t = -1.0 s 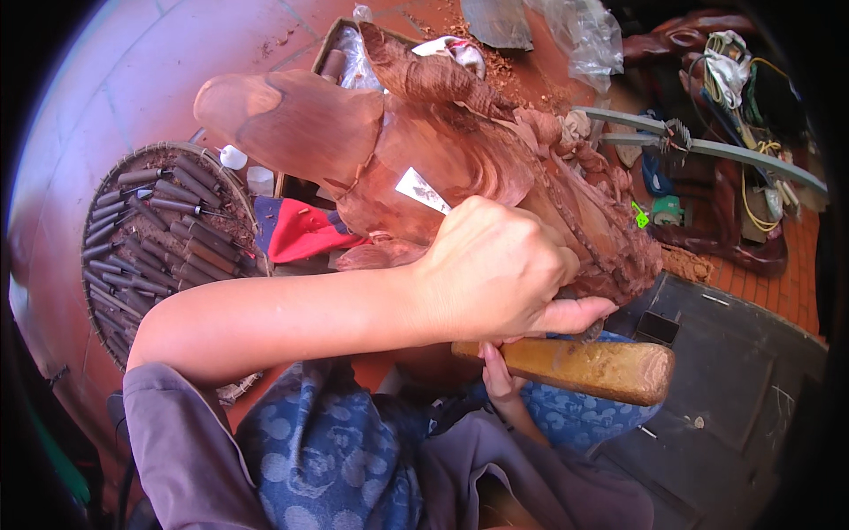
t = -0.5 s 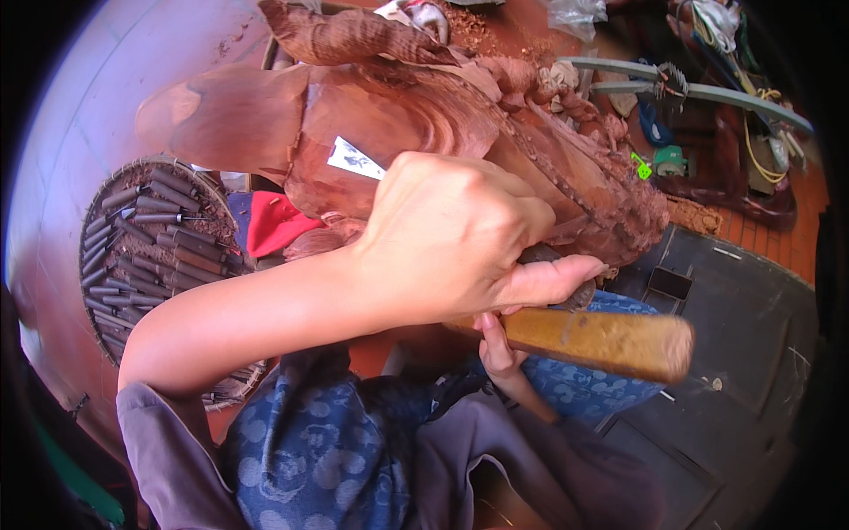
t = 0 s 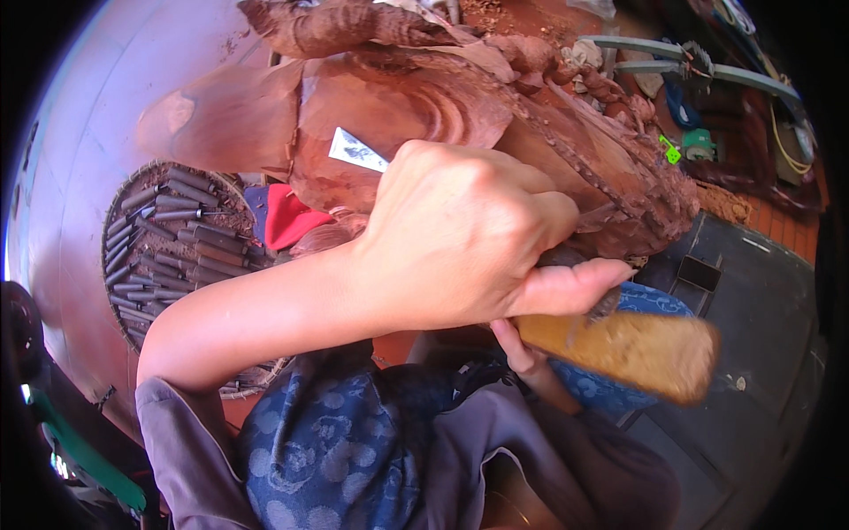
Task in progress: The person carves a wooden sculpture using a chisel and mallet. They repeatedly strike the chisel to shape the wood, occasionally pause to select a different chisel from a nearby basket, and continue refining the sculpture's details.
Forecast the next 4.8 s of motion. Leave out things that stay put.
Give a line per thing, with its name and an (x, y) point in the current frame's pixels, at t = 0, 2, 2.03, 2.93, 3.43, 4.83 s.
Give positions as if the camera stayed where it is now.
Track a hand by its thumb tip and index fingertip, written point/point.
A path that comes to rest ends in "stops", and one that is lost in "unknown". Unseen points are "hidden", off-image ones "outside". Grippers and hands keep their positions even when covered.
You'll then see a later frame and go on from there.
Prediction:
flat chisel with dark wooden handle: (464, 215) (474, 182) (474, 181) (485, 171) (489, 160) (477, 202)
long wooden mallet: (604, 347) (613, 321) (613, 321) (620, 323) (635, 325) (609, 308)
left hand: (574, 275)/(520, 242) (609, 251)/(525, 219) (617, 248)/(527, 214) (624, 210)/(553, 188) (631, 189)/(544, 172) (586, 224)/(503, 216)
right hand: (487, 318)/(505, 266) (508, 313)/(535, 296) (508, 312)/(535, 296) (530, 294)/(554, 287) (531, 298)/(567, 287) (519, 294)/(543, 288)

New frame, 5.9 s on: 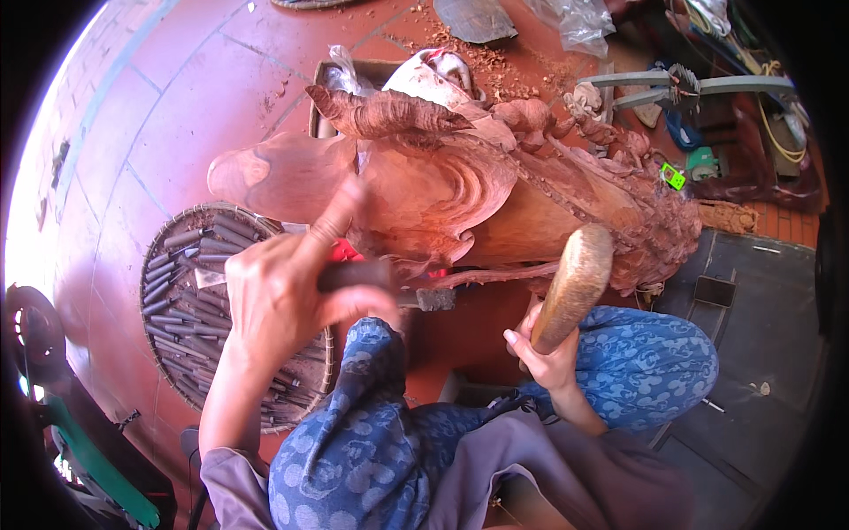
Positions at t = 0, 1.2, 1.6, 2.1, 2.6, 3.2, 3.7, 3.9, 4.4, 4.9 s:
flat chisel with dark wooden handle: (312, 278) (243, 208) (193, 208) (252, 169) (261, 156) (266, 157) (277, 157) (279, 164) (249, 191) (272, 191)
long wooden mallet: (568, 294) (526, 266) (416, 226) (115, 65) (112, 93) (65, 163) (216, 120) (320, 172) (492, 200) (339, 293)
left hand: (394, 333)/(355, 204) (288, 192)/(270, 171) (305, 210)/(260, 172) (306, 169)/(284, 154) (305, 161)/(288, 153) (320, 160)/(300, 153) (326, 166)/(302, 167) (332, 168)/(309, 173) (280, 182)/(267, 159) (295, 169)/(296, 147)
right hand: (508, 335)/(527, 329) (548, 323)/(556, 278) (581, 268)/(575, 199) unknown

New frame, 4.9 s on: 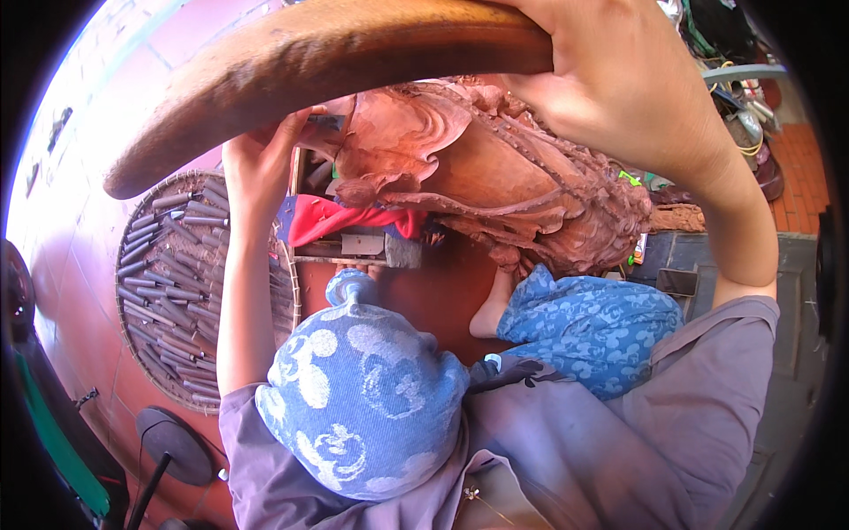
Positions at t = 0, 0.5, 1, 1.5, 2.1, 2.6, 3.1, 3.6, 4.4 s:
flat chisel with dark wooden handle: (276, 127) (255, 108) (262, 103) (273, 106) (297, 118) (264, 133) (239, 119) (248, 113) (265, 118)
long wooden mallet: (371, 46) (141, 81) (169, 64) (334, 5) (353, 30) (323, 50) (97, 156) (126, 142) (135, 129)
left hand: (298, 110)/(301, 97) (302, 110)/(287, 97) (305, 113)/(295, 102) (321, 115)/(303, 112) (332, 118)/(319, 116) (292, 121)/(286, 114) (292, 117)/(283, 110) (301, 119)/(289, 110) (316, 121)/(300, 117)
right hand: (480, 60)/outside outside outside outside (470, 35)/outside (476, 26)/outside outside outside outside

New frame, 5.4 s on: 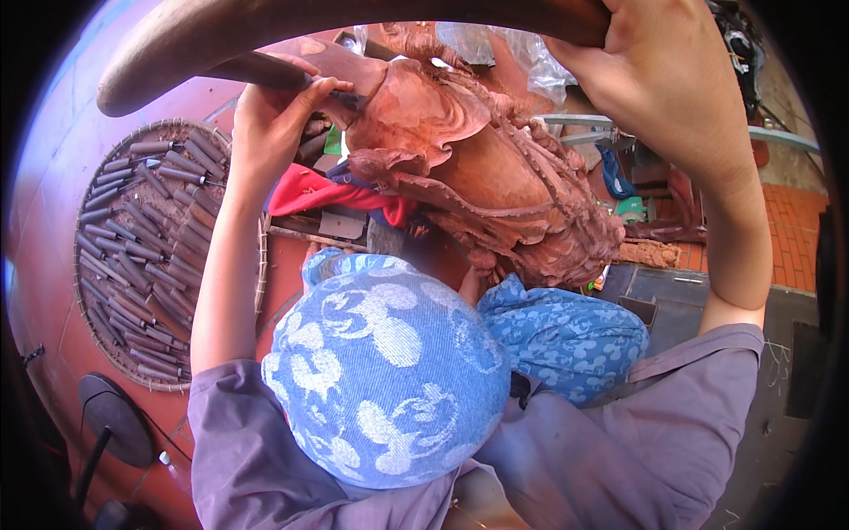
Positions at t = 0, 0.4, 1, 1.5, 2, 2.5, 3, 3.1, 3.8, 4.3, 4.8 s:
flat chisel with dark wooden handle: (279, 74) (267, 74) (279, 70) (287, 78) (295, 82) (269, 96) (271, 87) (273, 85) (280, 91) (283, 104) (168, 176)
long wooden mallet: (371, 11) (130, 47) (172, 50) outside outside (359, 0) (263, 9) (204, 20) outside outside (621, 153)
left hand: (323, 84)/(316, 72) (318, 88)/(313, 72) (333, 92)/(324, 77) (343, 91)/(331, 82) (349, 96)/(335, 89) (311, 97)/(305, 89) (323, 95)/(315, 85) (325, 96)/(317, 86) (335, 97)/(326, 92) (337, 105)/(328, 100) (226, 152)/(211, 142)
right hand: (537, 19)/outside outside outside unknown

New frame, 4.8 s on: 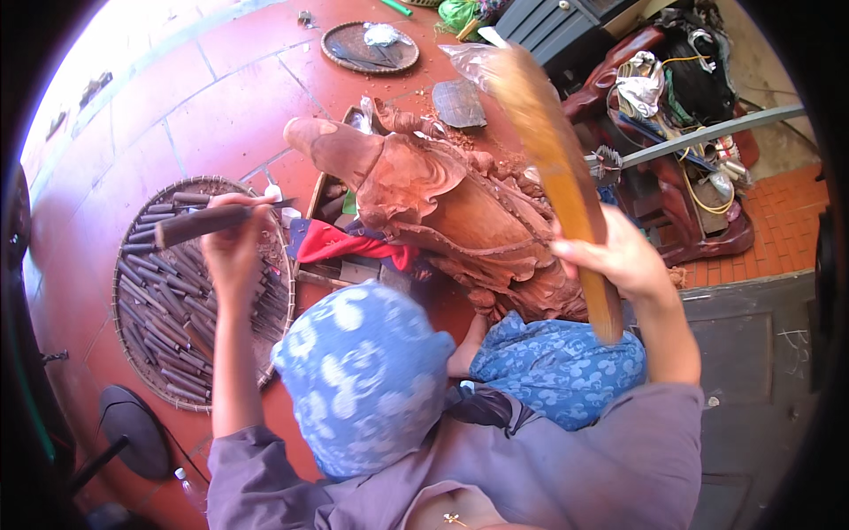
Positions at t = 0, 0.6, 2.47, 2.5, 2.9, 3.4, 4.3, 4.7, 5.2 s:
flat chisel with dark wooden handle: (223, 219) (444, 252) (405, 229) (404, 229) (403, 231) (390, 230) (418, 220) (421, 234) (422, 161)
long wooden mallet: (560, 179) (575, 319) (495, 365) (489, 360) (506, 365) (514, 350) (534, 350) (546, 360) (519, 336)
left hand: (268, 206)/(256, 197) (495, 302)/(499, 271) (451, 254)/(429, 251) (450, 254)/(428, 250) (446, 253)/(426, 250) (470, 279)/(420, 244) (482, 227)/(448, 237) (502, 273)/(459, 241) (429, 171)/(430, 170)
right hand: (554, 247)/(556, 236) (497, 332)/(513, 308) (447, 322)/(474, 320) (447, 321)/(473, 319) (447, 324)/(471, 321) (446, 333)/(471, 319) (456, 322)/(473, 306) (450, 326)/(468, 307) (453, 353)/(469, 330)

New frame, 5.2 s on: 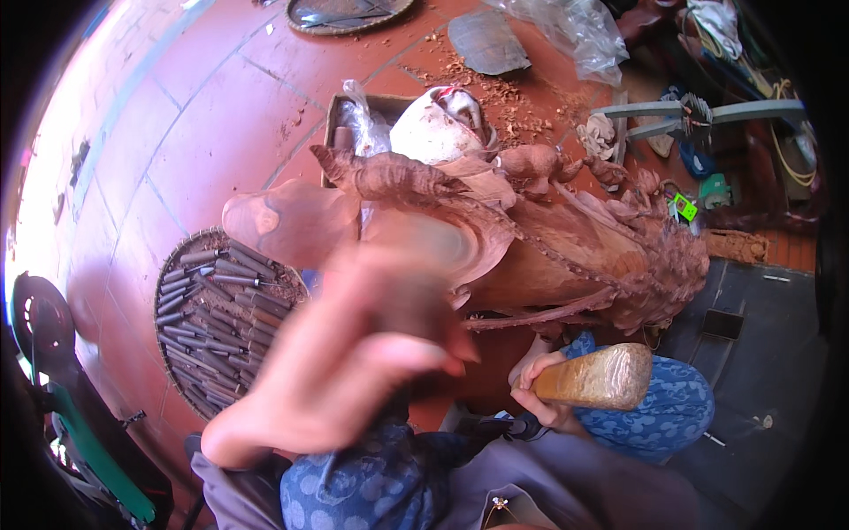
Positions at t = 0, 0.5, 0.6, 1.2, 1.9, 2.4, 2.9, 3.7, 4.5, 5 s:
flat chisel with dark wooden handle: (418, 298) (213, 273) (226, 268) (236, 255) (247, 252) (248, 242) (248, 252) (251, 232) (278, 250) hidden
long wooden mallet: (586, 379) (566, 355) (564, 354) (550, 347) (540, 347) (501, 271) (224, 204) (176, 151) (316, 156) (390, 186)
left hand: (427, 356)/(439, 292) (179, 287)/(166, 245) (201, 278)/(182, 241) (218, 266)/(203, 232) (246, 258)/(220, 223) (274, 248)/(242, 214) (274, 229)/(257, 198) (291, 232)/(257, 203) (329, 234)/(306, 211) (336, 231)/(320, 200)
right hand: (511, 396)/(530, 374) (505, 388)/(526, 379) (503, 387)/(524, 383) (501, 388)/(515, 372) (498, 388)/(516, 376) (619, 336)/(610, 262) (468, 212)/(192, 96) (489, 63)/(138, 61) unknown

